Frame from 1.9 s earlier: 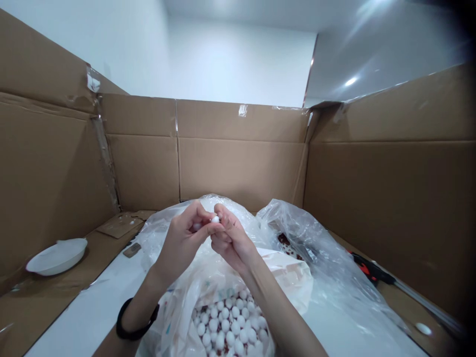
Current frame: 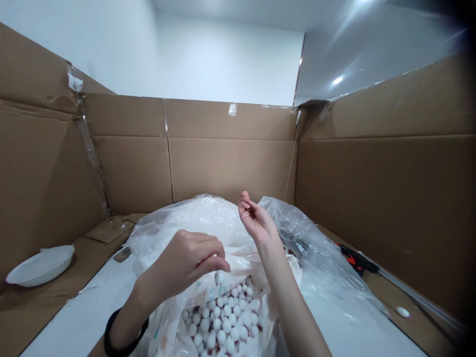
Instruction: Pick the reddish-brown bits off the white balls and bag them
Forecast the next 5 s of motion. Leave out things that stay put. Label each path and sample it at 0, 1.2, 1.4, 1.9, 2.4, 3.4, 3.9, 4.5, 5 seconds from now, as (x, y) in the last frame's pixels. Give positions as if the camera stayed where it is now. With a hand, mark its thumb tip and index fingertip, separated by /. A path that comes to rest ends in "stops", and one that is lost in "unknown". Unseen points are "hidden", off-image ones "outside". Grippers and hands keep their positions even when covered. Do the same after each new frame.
handful of reddish-brown bits: (251, 211) hidden hidden hidden hidden (240, 218) (238, 218) hidden hidden
left hand: (227, 254)/(217, 272) (202, 212)/(197, 214) (203, 214)/(195, 217) (204, 218)/(195, 218) (205, 221)/(193, 224) (230, 275)/(229, 291) (213, 230)/(215, 246) (191, 215)/(185, 209) (199, 207)/(199, 206)
right hand: (243, 200)/(252, 194) (209, 205)/(210, 218) (207, 205)/(209, 218) (206, 206)/(207, 215) (205, 209)/(205, 213) (232, 210)/(237, 199) (229, 208)/(231, 195) (229, 200)/(231, 194) (209, 206)/(206, 210)

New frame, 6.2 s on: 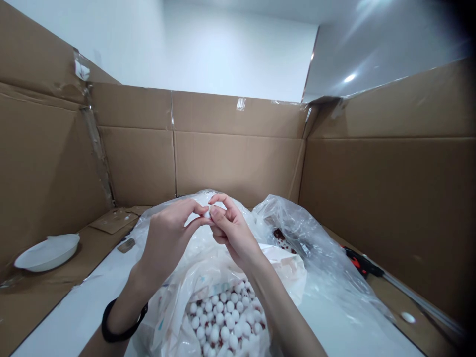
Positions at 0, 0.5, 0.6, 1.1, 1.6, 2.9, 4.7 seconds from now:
small white ball: (207, 214) (206, 209) (205, 206) (200, 205) (230, 243) hidden hidden
handful of reddish-brown bits: hidden hidden hidden (242, 216) hidden hidden (268, 206)
left hand: (207, 215)/(203, 217) (208, 210)/(207, 205) (207, 207)/(208, 197) (199, 203)/(201, 203) (229, 230)/(236, 242) (213, 210)/(211, 207) (243, 309)/(240, 321)
right hand: (211, 205)/(212, 207) (216, 199)/(211, 207) (223, 198)/(222, 204) (233, 209)/(236, 194) (241, 193)/(242, 196) (220, 199)/(221, 213) (261, 198)/(268, 186)

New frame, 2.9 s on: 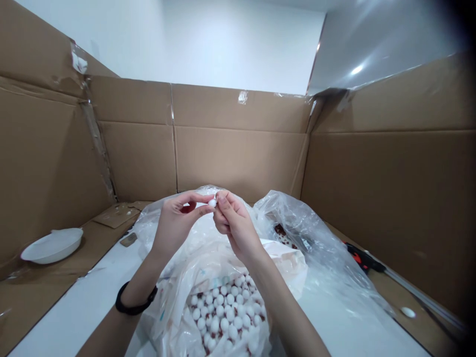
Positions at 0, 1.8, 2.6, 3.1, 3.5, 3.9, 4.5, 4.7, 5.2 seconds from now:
small white ball: (213, 203) hidden (250, 249) (247, 236) (246, 239) (245, 234) hidden hidden hidden
handful of reddish-brown bits: hidden (269, 200) (272, 200) (279, 200) hidden hidden hidden hidden hidden
left hand: (213, 204)/(211, 201) (243, 301)/(240, 312) (253, 253)/(259, 263) (249, 236)/(253, 248) (244, 238)/(256, 249) (246, 237)/(260, 237) (247, 261)/(266, 264) (228, 218)/(248, 212) (149, 192)/(178, 170)
right hand: (220, 192)/(221, 207) (262, 193)/(270, 181) (277, 181)/(278, 177) (283, 182)/(286, 172) (276, 179)/(276, 180) (268, 183)/(268, 185) (266, 180)/(266, 189) (263, 178)/(261, 191) (207, 202)/(205, 221)

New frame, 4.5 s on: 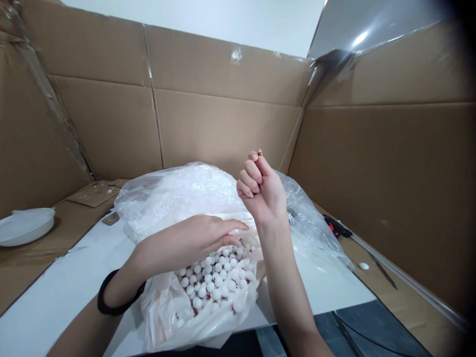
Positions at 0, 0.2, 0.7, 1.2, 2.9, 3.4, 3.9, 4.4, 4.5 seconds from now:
handful of white balls: hidden hidden hidden hidden hidden (171, 200) (174, 201) (181, 205) (181, 205)
left hand: (235, 234)/(254, 236) (216, 191)/(238, 184) (109, 157)/(149, 130) (108, 161)/(151, 132) unknown
right hand: (258, 152)/(259, 160) (256, 147)/(254, 161) (190, 173)/(189, 195) (187, 176)/(185, 190) (240, 174)/(252, 170) (240, 165)/(249, 171) (223, 167)/(225, 171) (215, 158)/(204, 174) (213, 159)/(203, 174)

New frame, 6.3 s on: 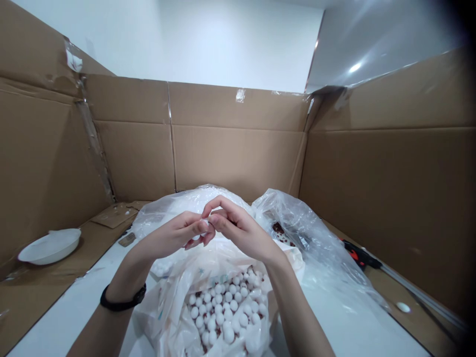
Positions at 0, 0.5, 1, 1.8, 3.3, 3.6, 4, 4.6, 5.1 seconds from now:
handful of white balls: (198, 237) (200, 231) (197, 224) (201, 220) (199, 217) (194, 213) (191, 217) stops
small white ball: (205, 221) (210, 213) (206, 207) (208, 204) hidden hidden hidden hidden hidden
left hand: (211, 221)/(203, 246) (213, 215)/(206, 238) (205, 200)/(203, 230) (209, 198)/(207, 224) (213, 212)/(217, 218) (214, 203)/(213, 207) (203, 190)/(209, 202) (204, 191)/(209, 204) (203, 190)/(201, 208)
right hand: (210, 213)/(205, 218) (209, 209)/(202, 217) (209, 198)/(201, 205) (211, 195)/(201, 202) (232, 206)/(237, 191) (232, 193)/(235, 194) (225, 192)/(223, 193) (230, 186)/(224, 198) (225, 191)/(223, 198)

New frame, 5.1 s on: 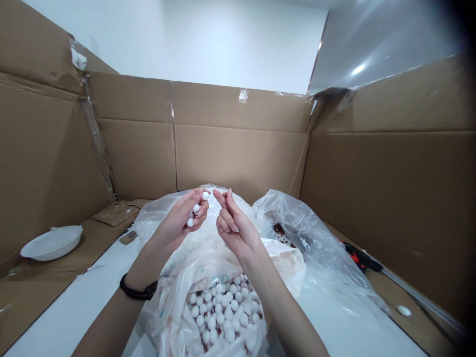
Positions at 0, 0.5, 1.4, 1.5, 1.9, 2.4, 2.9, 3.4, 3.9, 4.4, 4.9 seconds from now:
handful of white balls: (193, 215) (199, 220) (201, 214) (196, 213) (211, 243) (190, 214) (191, 219) (191, 218) (195, 223) (199, 227) hidden
small white ball: hidden hidden hidden hidden hidden (194, 202) (197, 203) (196, 200) (208, 196) (211, 199) (215, 204)
left hand: (206, 189)/(204, 207) (211, 193)/(208, 205) (211, 192)/(205, 204) (206, 191)/(204, 201) (227, 244)/(239, 255) (202, 194)/(196, 203) (200, 187)/(201, 202) (203, 195)/(198, 202) (209, 192)/(209, 201) (213, 194)/(204, 205) (215, 197)/(208, 208)
right hand: (228, 191)/(226, 198) (220, 190)/(217, 209) (221, 189)/(218, 202) (228, 193)/(228, 197) (242, 204)/(248, 195) (238, 195)/(236, 186) (220, 197)/(219, 194) (225, 203)/(228, 201) (216, 193)/(217, 201) (216, 194)/(218, 203) (215, 198)/(214, 204)

